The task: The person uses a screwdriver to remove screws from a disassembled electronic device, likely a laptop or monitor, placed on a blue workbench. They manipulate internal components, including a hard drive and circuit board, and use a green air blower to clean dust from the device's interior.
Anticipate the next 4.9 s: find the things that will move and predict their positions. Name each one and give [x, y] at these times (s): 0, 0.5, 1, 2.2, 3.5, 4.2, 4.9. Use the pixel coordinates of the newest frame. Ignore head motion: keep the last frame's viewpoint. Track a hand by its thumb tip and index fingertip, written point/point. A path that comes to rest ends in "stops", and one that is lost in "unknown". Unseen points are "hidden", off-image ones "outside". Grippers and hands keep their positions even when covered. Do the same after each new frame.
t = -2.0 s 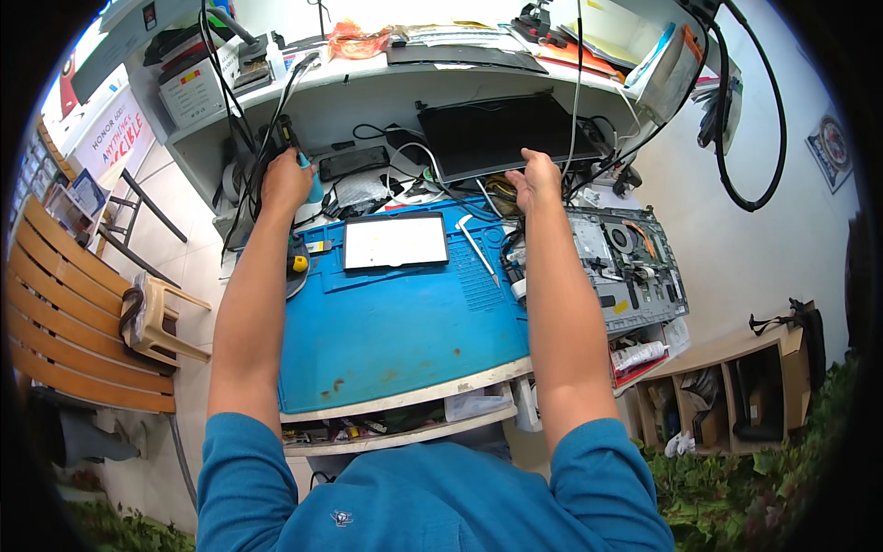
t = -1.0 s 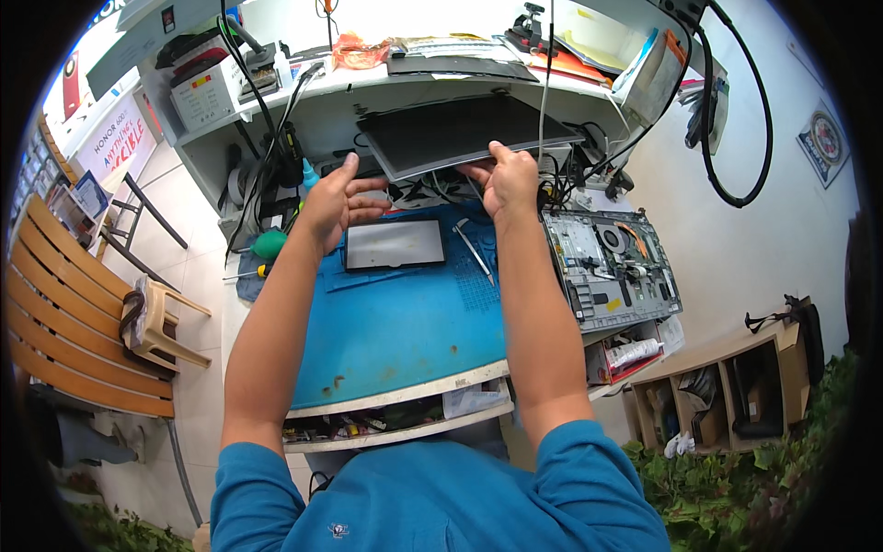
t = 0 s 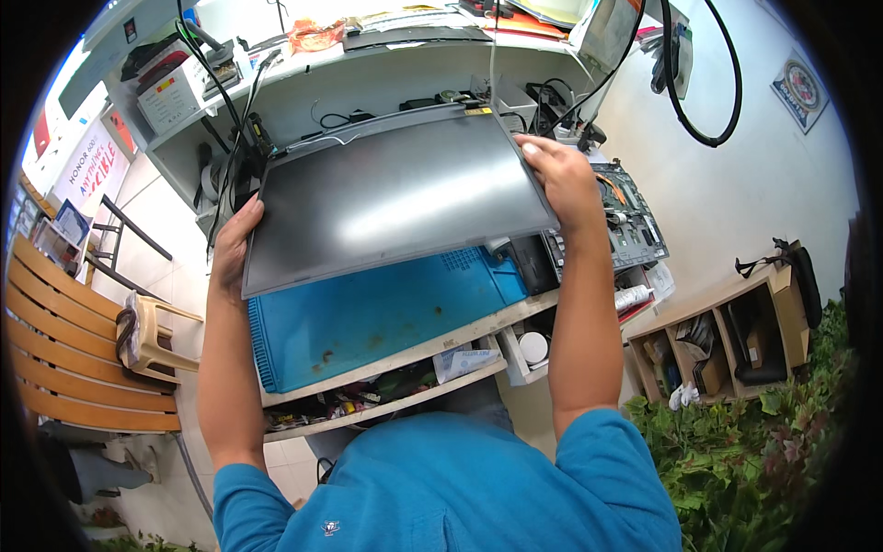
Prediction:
black laptop screen panel: [397, 197] [396, 356] [383, 340] stops
green bulb air blower: [242, 232] [242, 232] [242, 232] [248, 238] [174, 301] [176, 308] [184, 293]
black and yellow screwdriver: [254, 249] [254, 249] [254, 249] [260, 252] [184, 292] [187, 296] [198, 281]
blue-grey and yellow cloth: [235, 258] [235, 258] [235, 258] [235, 258] [205, 231] [369, 142] [319, 124]
left hand: [259, 201]/[285, 183] [284, 372]/[282, 336] [286, 363]/[268, 338] [259, 274]/[250, 228] [209, 309]/[185, 289] [215, 315]/[190, 297] [220, 308]/[197, 283]
right hand: [524, 146]/[510, 142] [510, 330]/[505, 303] [491, 298]/[486, 280] [462, 298]/[457, 279] [234, 205]/[234, 200] [393, 121]/[395, 108] [383, 240]/[365, 184]

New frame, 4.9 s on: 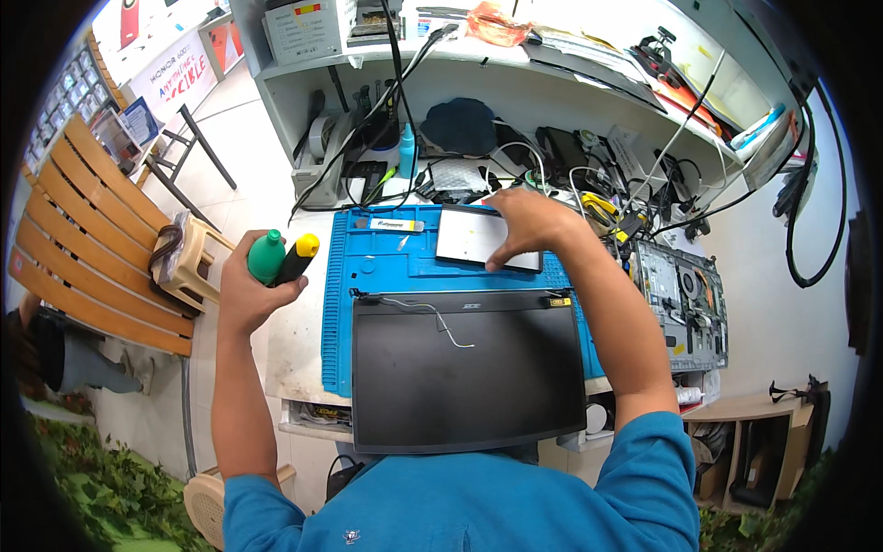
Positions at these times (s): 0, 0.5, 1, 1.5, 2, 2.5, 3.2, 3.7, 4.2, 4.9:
green bulb air blower: [266, 257] [256, 262] [277, 274] [287, 254] [469, 318] [478, 170] [259, 196] [371, 170] [361, 165] [361, 172]
black and yellow screwdriver: [297, 258] [284, 263] [307, 280] [327, 262] [503, 347] [598, 177] [547, 142] [563, 157] stops
white tablet-sized panel with black rim: [487, 239] [501, 200] [476, 147] stops
left hand: [300, 281]/[279, 244] [292, 286]/[270, 251] [311, 303]/[289, 262] [326, 289]/[304, 236] [456, 353]/[481, 297] [518, 228]/[498, 143] [283, 207]/[251, 173] [366, 185]/[375, 163] [363, 185]/[364, 173] [590, 384]/[604, 341]
right hand: [496, 268]/[491, 200] [519, 237]/[518, 175] [495, 154]/[493, 111] [520, 270]/[521, 242] [488, 369]/[484, 310] [592, 184]/[607, 169] [547, 150]/[548, 137] [557, 166]/[567, 147] [611, 363]/[618, 344] [731, 354]/[730, 353]

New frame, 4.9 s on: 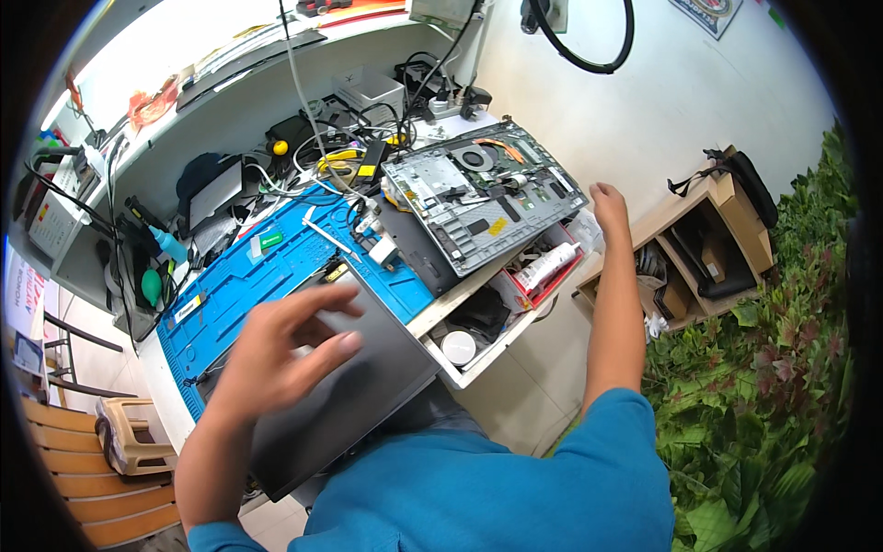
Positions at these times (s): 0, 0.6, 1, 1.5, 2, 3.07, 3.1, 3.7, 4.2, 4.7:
open laptop base with motherboard: [483, 190] [484, 190] [501, 226] [373, 414] [341, 438] [326, 388] [325, 388] [312, 381] [330, 389] [329, 388]
left hand: [355, 343]/[354, 292] [438, 233]/[417, 221] [418, 288]/[401, 247] [284, 516]/[261, 452] [255, 525]/[239, 477] [238, 485]/[226, 444] [236, 484]/[224, 443] [198, 464]/[202, 426] [231, 482]/[213, 437] [251, 480]/[227, 444]
right hand: [592, 184]/[593, 185] [577, 169]/[571, 176] [635, 201]/[620, 193] [568, 338]/[535, 282] [460, 382]/[431, 345] [421, 314]/[403, 294] [421, 311]/[402, 292] [410, 275]/[391, 271] [419, 316]/[403, 294] [424, 340]/[404, 308]

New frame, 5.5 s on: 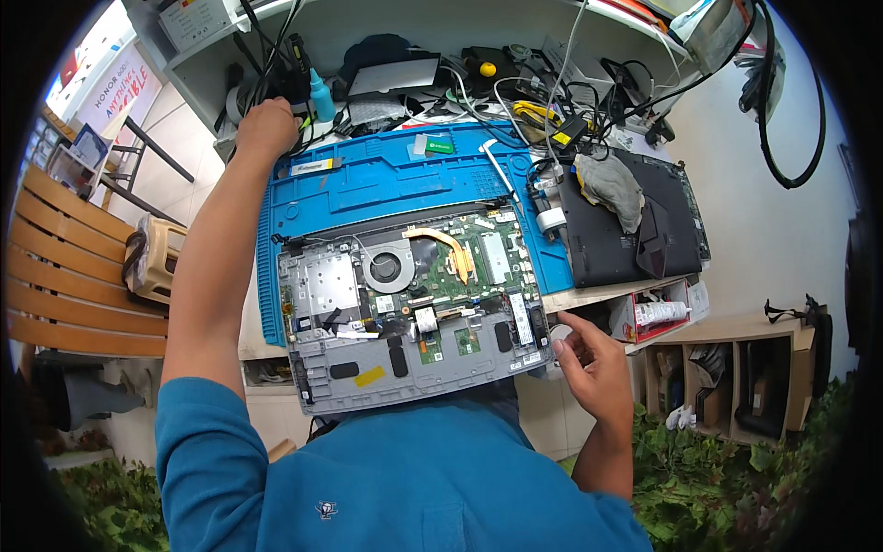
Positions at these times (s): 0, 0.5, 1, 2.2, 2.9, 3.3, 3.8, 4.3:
green bulb air blower: [285, 122] [290, 119] [238, 180] [467, 168] [508, 154] [550, 174] [522, 119] [244, 204]
left hand: [287, 120]/[279, 109] [289, 138]/[279, 103] [233, 187]/[229, 166] [474, 133]/[474, 143] [533, 138]/[525, 148] [576, 183]/[562, 185] [557, 134]/[535, 145] [241, 151]/[234, 179]
right hand: [557, 347]/[561, 315] [553, 334]/[555, 307] [547, 323]/[548, 298] [538, 306]/[536, 289] [540, 306]/[538, 289] [539, 307]/[536, 292] [537, 308]/[536, 291] [554, 311]/[550, 299]

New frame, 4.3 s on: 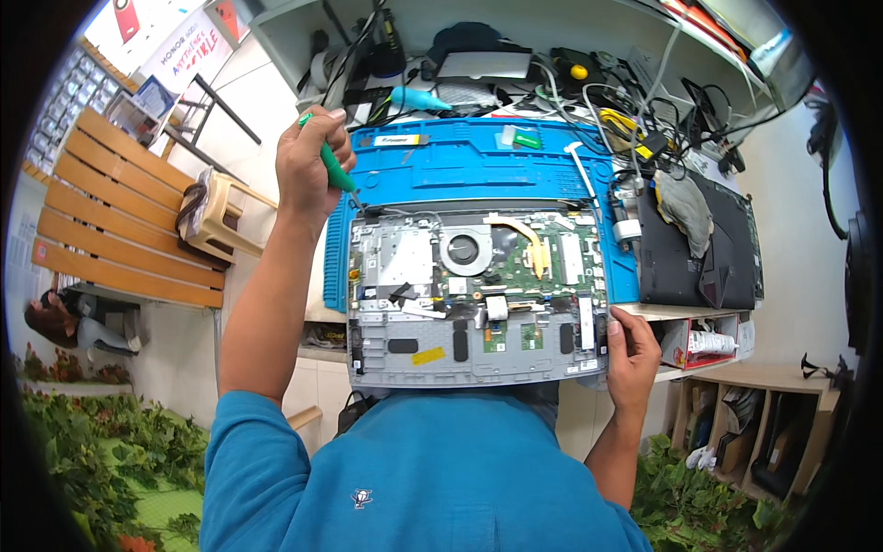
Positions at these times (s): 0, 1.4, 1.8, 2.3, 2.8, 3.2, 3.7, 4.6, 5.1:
open laptop base with motherboard: [479, 299] [479, 299] [479, 299] [479, 299] [479, 299] [482, 300] [480, 298] [485, 293] [473, 263]
green bulb air blower: [328, 163] [478, 323] [334, 113] [378, 90] [364, 95] stops
left hand: [332, 110]/[321, 136] [466, 343]/[500, 297] [333, 127]/[324, 100] [384, 98]/[376, 80] [318, 243]/[332, 231] [356, 372]/[368, 339] [359, 368]/[359, 343] [347, 352]/[338, 337] [323, 313]/[306, 282]
right hand: [614, 323]/[613, 310] [552, 342]/[556, 336] [642, 341]/[644, 326] [626, 304]/[630, 296] [626, 315]/[621, 300] [619, 323]/[613, 309] [439, 260]/[457, 201] [403, 206]/[400, 201] [399, 204]/[401, 208]

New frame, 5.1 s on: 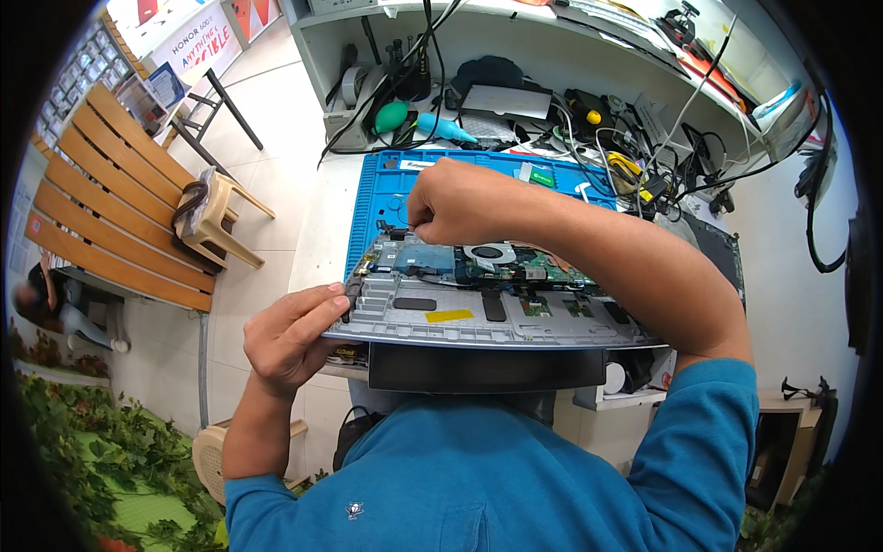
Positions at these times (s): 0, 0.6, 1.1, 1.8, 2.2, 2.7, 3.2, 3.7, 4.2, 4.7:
open laptop base with motherboard: [490, 290] [489, 279] [503, 294] [515, 291] [513, 307] [495, 312] [488, 314] [481, 305] [479, 300] [474, 301]
left hand: [354, 329]/[343, 298] [336, 301]/[344, 277] [321, 315]/[333, 302] [318, 303]/[322, 287] [326, 328]/[332, 315] [354, 375]/[354, 357] [360, 385]/[354, 351] [350, 364]/[348, 330] [349, 364]/[351, 336] [381, 222]/[391, 204]
right hand: [429, 230]/[428, 233] [431, 243]/[426, 242] [559, 158]/[553, 147] [623, 282]/[617, 258] [617, 287]/[614, 268] [619, 317]/[604, 288] [612, 361]/[605, 352] [598, 372]/[596, 350] [602, 367]/[598, 346] [454, 208]/[464, 211]

